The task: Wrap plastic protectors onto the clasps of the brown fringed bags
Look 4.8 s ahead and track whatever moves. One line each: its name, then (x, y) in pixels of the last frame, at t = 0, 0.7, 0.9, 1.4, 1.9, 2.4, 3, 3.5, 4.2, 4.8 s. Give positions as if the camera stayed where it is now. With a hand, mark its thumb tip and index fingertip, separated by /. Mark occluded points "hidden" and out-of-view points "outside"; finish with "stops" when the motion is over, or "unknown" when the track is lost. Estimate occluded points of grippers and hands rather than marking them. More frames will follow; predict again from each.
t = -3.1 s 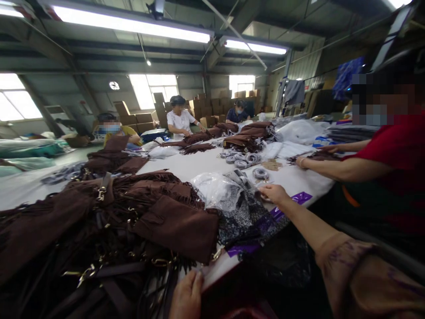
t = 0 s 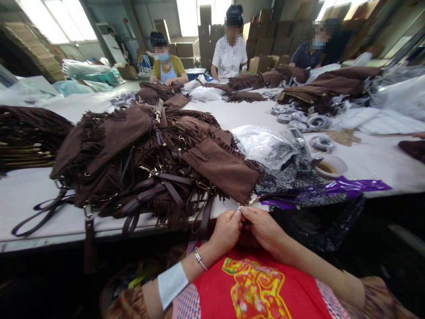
brown fringed bag: (220, 170) (220, 170) (225, 171) (220, 133) (217, 141) stops
small clear plastic protector: (239, 210) (232, 216) (212, 177) stops
left hand: (241, 210)/(241, 221) (239, 201)/(236, 205) (230, 179)/(227, 181) (222, 129)/(214, 127) (246, 199)/(243, 205) (246, 200)/(241, 205) (246, 201)/(241, 205) (246, 202)/(241, 206) (247, 207)/(245, 202) (248, 201)/(241, 194)
right hand: (240, 209)/(243, 218) (264, 202)/(262, 205) (274, 202)/(270, 198) (261, 209)/(260, 215) (241, 216)/(244, 227) (290, 179)/(285, 178) (286, 181)/(284, 184) (299, 184)/(292, 184) (269, 248)/(266, 253) (332, 173)/(325, 170)

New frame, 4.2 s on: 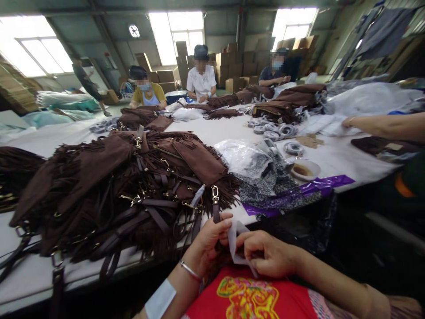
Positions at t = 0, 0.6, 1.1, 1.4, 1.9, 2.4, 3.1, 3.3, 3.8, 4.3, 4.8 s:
long clear plastic sleeve: (239, 243) hidden hidden hidden (235, 219) (235, 221) (236, 221) (242, 224) (243, 229) stops
left hand: (232, 223)/(232, 217) (232, 217)/(228, 209) unknown
right hand: (258, 263)/(255, 271) (302, 177)/(298, 175) unknown

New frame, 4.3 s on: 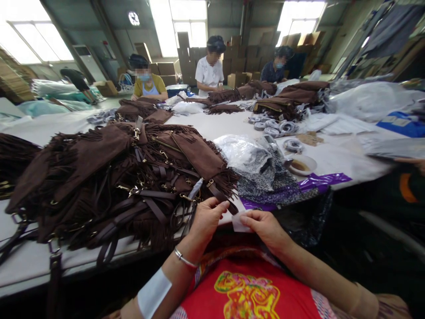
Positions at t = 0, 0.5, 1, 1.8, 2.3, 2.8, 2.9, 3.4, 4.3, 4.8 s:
long clear plastic sleeve: (241, 222) (240, 222) (238, 227) (244, 224) (247, 236) (226, 207) (223, 203) (234, 220) (242, 232) (226, 227)
left hand: (230, 202)/(228, 207) (229, 202)/(228, 205) (231, 209)/(231, 209) (222, 190)/(224, 191) (220, 192)/(222, 196) (222, 195)/(221, 201) (220, 195)/(220, 202) (220, 200)/(223, 202) (232, 205)/(234, 211) (230, 209)/(230, 213)
right hand: (240, 218)/(238, 223) (239, 219)/(236, 222) (236, 220)/(233, 222) (238, 210)/(239, 222) (231, 204)/(231, 213) (224, 192)/(224, 202) (223, 192)/(222, 201) (225, 192)/(225, 191) (222, 190)/(223, 191) (218, 195)/(224, 200)

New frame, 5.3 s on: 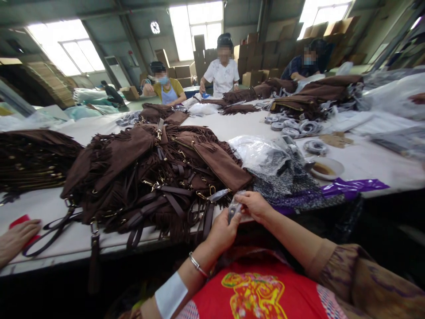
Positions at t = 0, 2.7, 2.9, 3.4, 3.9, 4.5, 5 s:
long clear plastic sleeve: (234, 213) hidden (235, 209) (236, 209) (235, 213) (235, 213) (231, 229)
right hand: (234, 196)/(237, 200) (311, 166)/(312, 170) (315, 170)/(314, 172) (242, 211)/(246, 219) (233, 213)/(240, 220) (234, 216)/(238, 220) (235, 213)/(238, 218)

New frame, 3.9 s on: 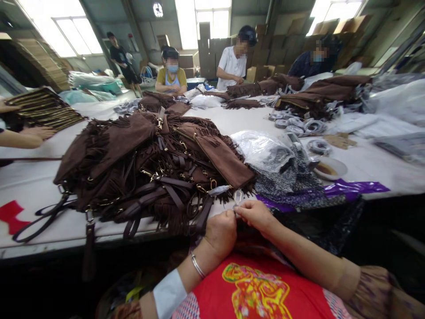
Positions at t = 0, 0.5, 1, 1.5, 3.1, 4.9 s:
long clear plastic sleeve: (236, 208) (237, 208) (233, 224) (233, 222) hidden hidden
left hand: (230, 218)/(232, 220) (232, 212)/(233, 220) (237, 211)/(238, 217) (237, 205)/(236, 221) (221, 167)/(216, 171) (196, 134)/(196, 138)
right hand: (235, 208)/(241, 215) (236, 211)/(239, 214) (238, 207)/(240, 213) (236, 202)/(234, 206) unknown

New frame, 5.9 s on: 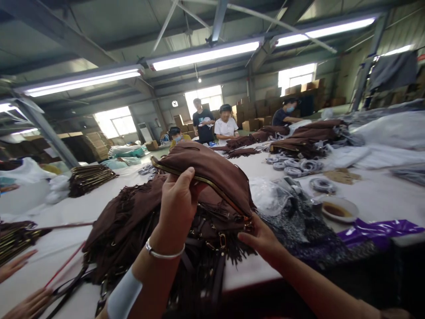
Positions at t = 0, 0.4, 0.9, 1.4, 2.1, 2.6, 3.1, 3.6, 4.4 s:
brown fringed bag: (209, 175) (214, 182) (218, 199) stops
long clear plastic sleeve: hidden hidden hidden hidden hidden hidden hidden (264, 205) (264, 228)
left hand: (194, 167)/(191, 163) (197, 169)/(193, 163) (204, 193)/(204, 196) (238, 226)/(236, 222) (232, 244)/(229, 242) (249, 250)/(249, 253) (247, 247)/(250, 256) (249, 248)/(249, 255) (248, 251)/(247, 258)
right hand: (240, 235)/(239, 211) (256, 241)/(249, 234) (254, 248)/(254, 239) (258, 247)/(255, 249) (270, 273)/(266, 278) (272, 288)/(266, 283) (264, 199)/(265, 201) (268, 203)/(268, 207) (266, 223)/(269, 230)

